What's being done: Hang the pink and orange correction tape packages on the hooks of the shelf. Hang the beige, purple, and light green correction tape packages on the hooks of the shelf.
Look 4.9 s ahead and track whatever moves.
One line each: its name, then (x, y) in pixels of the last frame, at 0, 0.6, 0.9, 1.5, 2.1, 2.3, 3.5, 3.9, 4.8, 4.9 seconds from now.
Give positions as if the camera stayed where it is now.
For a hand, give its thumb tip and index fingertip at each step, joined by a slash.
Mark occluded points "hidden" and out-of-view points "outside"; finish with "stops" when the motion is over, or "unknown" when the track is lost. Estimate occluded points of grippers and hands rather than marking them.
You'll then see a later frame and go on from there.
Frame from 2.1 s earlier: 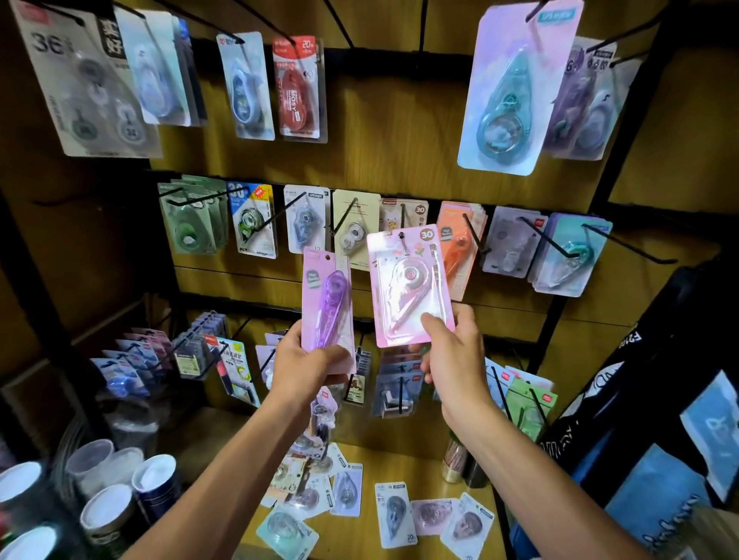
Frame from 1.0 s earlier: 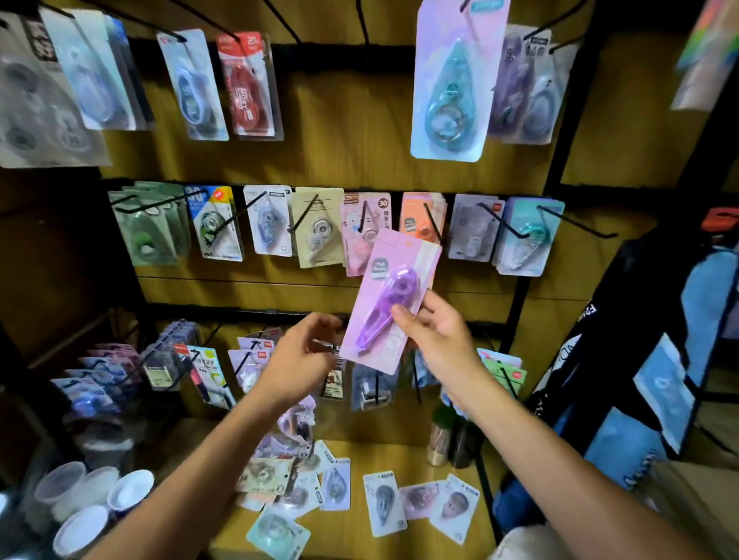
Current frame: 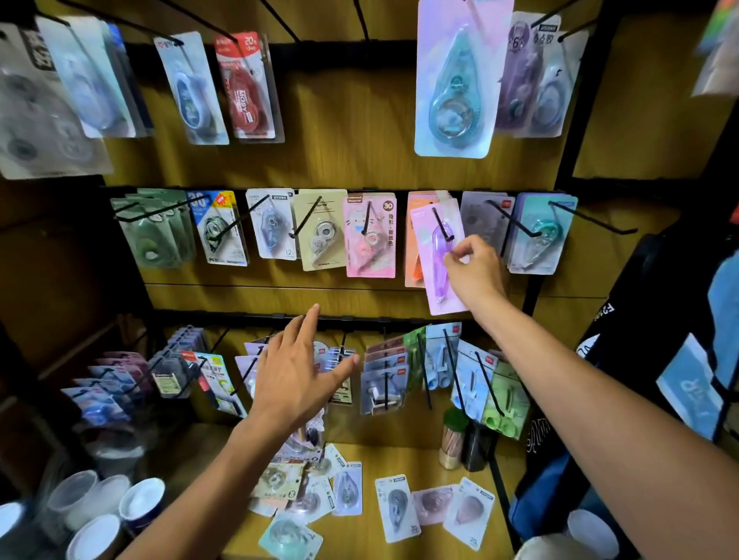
purple correction tape on pink card: (441, 256) (429, 245) stops
lavender cartoon correction tape package: hidden (297, 450) (297, 450) (297, 450) (297, 450) (297, 450) (320, 473) (300, 482) (332, 413) (338, 403)
beige cartoon correction tape package: (277, 479) (277, 479) (277, 479) (277, 479) (264, 483) (266, 490) (272, 528) (229, 559) (257, 412) (265, 397)
light green correction tape package: (290, 539) (290, 539) (290, 539) (290, 539) (290, 539) (278, 551) hidden hidden (242, 367) (251, 357)
left hand: (355, 351)/(309, 299) (313, 364)/(272, 333) (308, 489)/(269, 449) (278, 548)/(248, 545) (284, 548)/(261, 554) (266, 550)/(259, 553) (280, 520)/(270, 521) (239, 543)/(221, 546) (305, 415)/(288, 400) (311, 401)/(295, 387)
right hand: (449, 254)/(452, 256) (405, 434)/(430, 369) outside/(385, 481) (288, 531)/(306, 485) (279, 511)/(276, 470) (278, 518)/(281, 483) (308, 465)/(318, 461) (310, 493)/(310, 490) (351, 444)/(351, 442) (358, 427)/(353, 426)

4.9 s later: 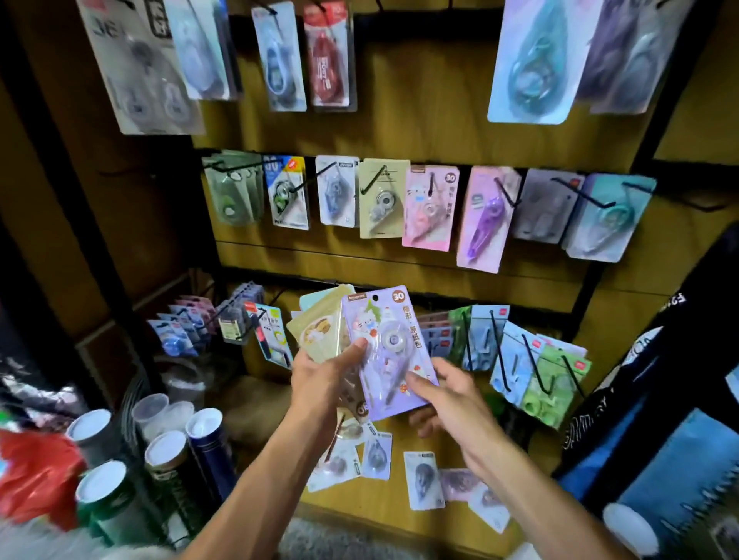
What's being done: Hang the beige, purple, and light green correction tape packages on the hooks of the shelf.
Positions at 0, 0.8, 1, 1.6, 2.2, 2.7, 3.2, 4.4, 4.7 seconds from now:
lavender cartoon correction tape package: (389, 351) (442, 239) (439, 231) (436, 236) (463, 246) (468, 225) (468, 213) (439, 189) (438, 159)
beige cartoon correction tape package: (326, 335) (354, 293) (352, 294) (334, 291) (356, 292) (354, 287) (353, 289) (339, 282) (339, 281)
light green correction tape package: (314, 300) (313, 250) (310, 250) (294, 245) (316, 246) (314, 242) (312, 244) (300, 240) (299, 242)
left hand: (367, 342)/(351, 332) (366, 278)/(351, 271) (363, 278)/(344, 272) (345, 275)/(329, 268) (371, 277)/(352, 268) (368, 273)/(350, 265) (365, 274)/(347, 267) (351, 271)/(336, 262) (351, 269)/(333, 263)
right hand: (407, 372)/(402, 372) (458, 268)/(448, 260) (459, 258)/(447, 252) (455, 266)/(445, 261) (462, 279)/(454, 288) (457, 263)/(448, 270) (456, 258)/(448, 268) (443, 248)/(433, 225) (382, 285)/(384, 272)

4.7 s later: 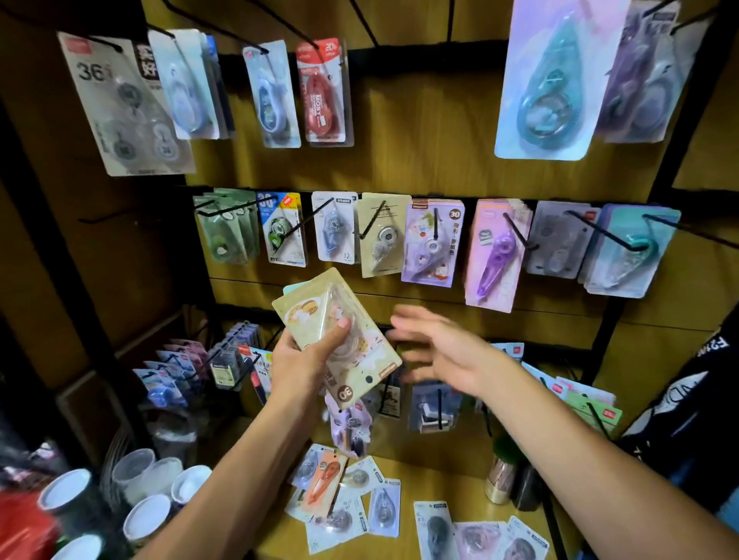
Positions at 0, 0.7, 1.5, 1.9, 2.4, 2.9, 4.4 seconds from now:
beige cartoon correction tape package: (337, 337) (420, 332) (427, 305) (433, 297) (447, 287) (435, 246) (431, 247)
light green correction tape package: (293, 289) (366, 406) (363, 330) (350, 336) (346, 323) (326, 320) (496, 344)
left hand: (350, 324)/(330, 313) (355, 324)/(384, 346) (394, 325)/(392, 313) (357, 323)/(353, 301) (373, 350)/(344, 296) (334, 331)/(312, 313) (428, 315)/(442, 307)
right hand: (385, 338)/(387, 320) (466, 288)/(461, 290) (431, 308)/(436, 289) (440, 287)/(443, 282) (446, 276)/(475, 279) (431, 282)/(445, 248) (527, 369)/(514, 368)

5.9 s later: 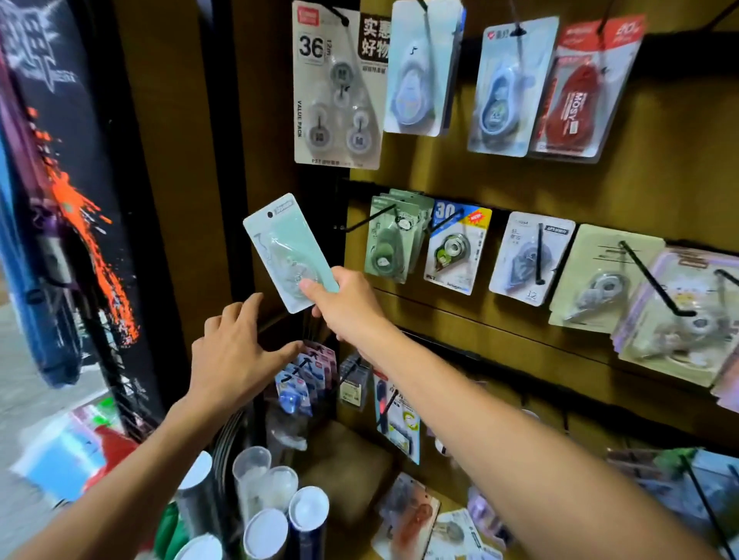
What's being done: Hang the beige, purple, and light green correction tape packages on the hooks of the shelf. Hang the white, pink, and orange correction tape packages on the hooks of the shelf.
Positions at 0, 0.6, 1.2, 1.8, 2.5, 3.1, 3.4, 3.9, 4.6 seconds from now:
light green correction tape package: (290, 253) (324, 238) (336, 225) stops
left hand: (302, 339)/(257, 292) (289, 343)/(244, 292) (303, 327)/(269, 284) (409, 527)/(376, 472) outside outside outside outside outside
right hand: (304, 277)/(310, 284) (330, 246)/(333, 254) (347, 280)/(369, 286) outside outside outside outside outside outside

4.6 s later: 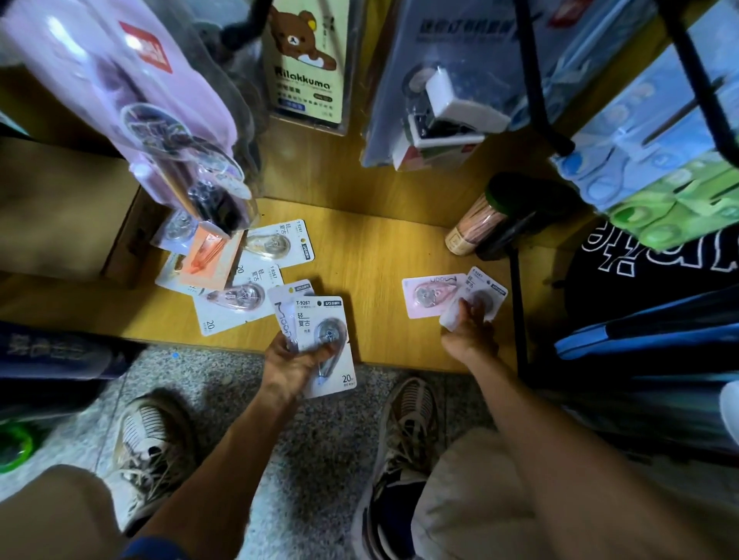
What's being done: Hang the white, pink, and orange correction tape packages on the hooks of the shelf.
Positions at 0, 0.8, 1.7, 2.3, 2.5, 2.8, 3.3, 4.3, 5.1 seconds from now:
lavender Moon correction tape package: (291, 309) (279, 324) (67, 357) hidden hidden hidden hidden hidden hidden
blue-gray correction tape on white card: (324, 345) (316, 361) (205, 480) hidden hidden hidden hidden hidden hidden
pink correction tape on white card: (475, 300) (400, 362) (456, 484) hidden hidden hidden hidden hidden hidden
small pale pink correction tape package: (433, 294) (370, 329) (397, 426) outside outside outside outside outside hidden
left hand: (339, 350)/(321, 333) (326, 366)/(313, 349) outside/(163, 411) unknown
right hand: (444, 331)/(459, 299) (395, 337)/(413, 364) (451, 492)/(395, 386) unknown

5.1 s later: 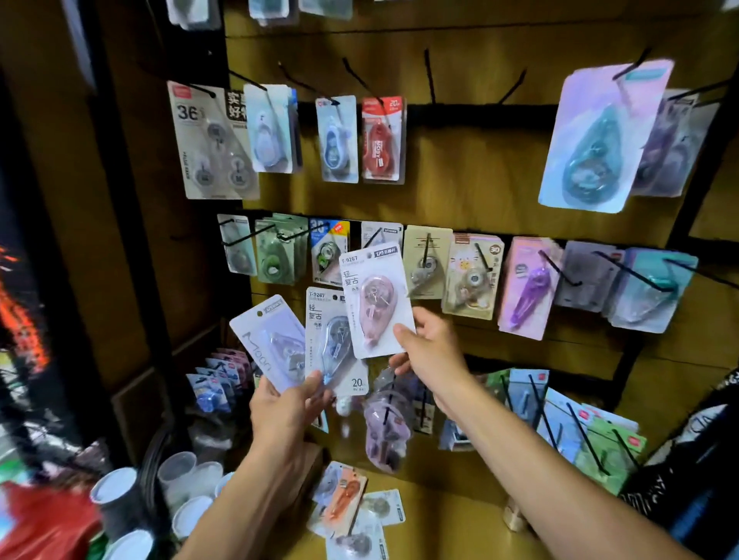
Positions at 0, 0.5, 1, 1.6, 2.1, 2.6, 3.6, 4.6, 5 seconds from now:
lavender Moon correction tape package: (274, 343) (253, 346) (249, 334) (242, 333) (239, 321) (262, 322) (251, 312) (174, 263) (171, 263)
blue-gray correction tape on white card: (335, 342) (311, 341) (306, 328) (300, 326) (301, 312) (348, 300) (373, 256) (353, 257) (353, 257)
pink correction tape on white card: (378, 300) (352, 304) (349, 295) (356, 285) (365, 240) (365, 240) hidden hidden hidden
left hand: (318, 375)/(305, 363) (296, 375)/(283, 363) (290, 362)/(277, 351) (285, 361)/(272, 350) (285, 346)/(272, 336) (281, 333)/(282, 324) (261, 329)/(259, 318) (175, 368)/(142, 334) (174, 364)/(148, 333)
right hand: (399, 328)/(390, 318) (383, 331)/(389, 303) (383, 329)/(370, 300) (381, 317)/(377, 285) (339, 316)/(344, 309) (370, 325)/(381, 347) (368, 300)/(376, 272) (205, 277)/(215, 297) (207, 274)/(213, 292)

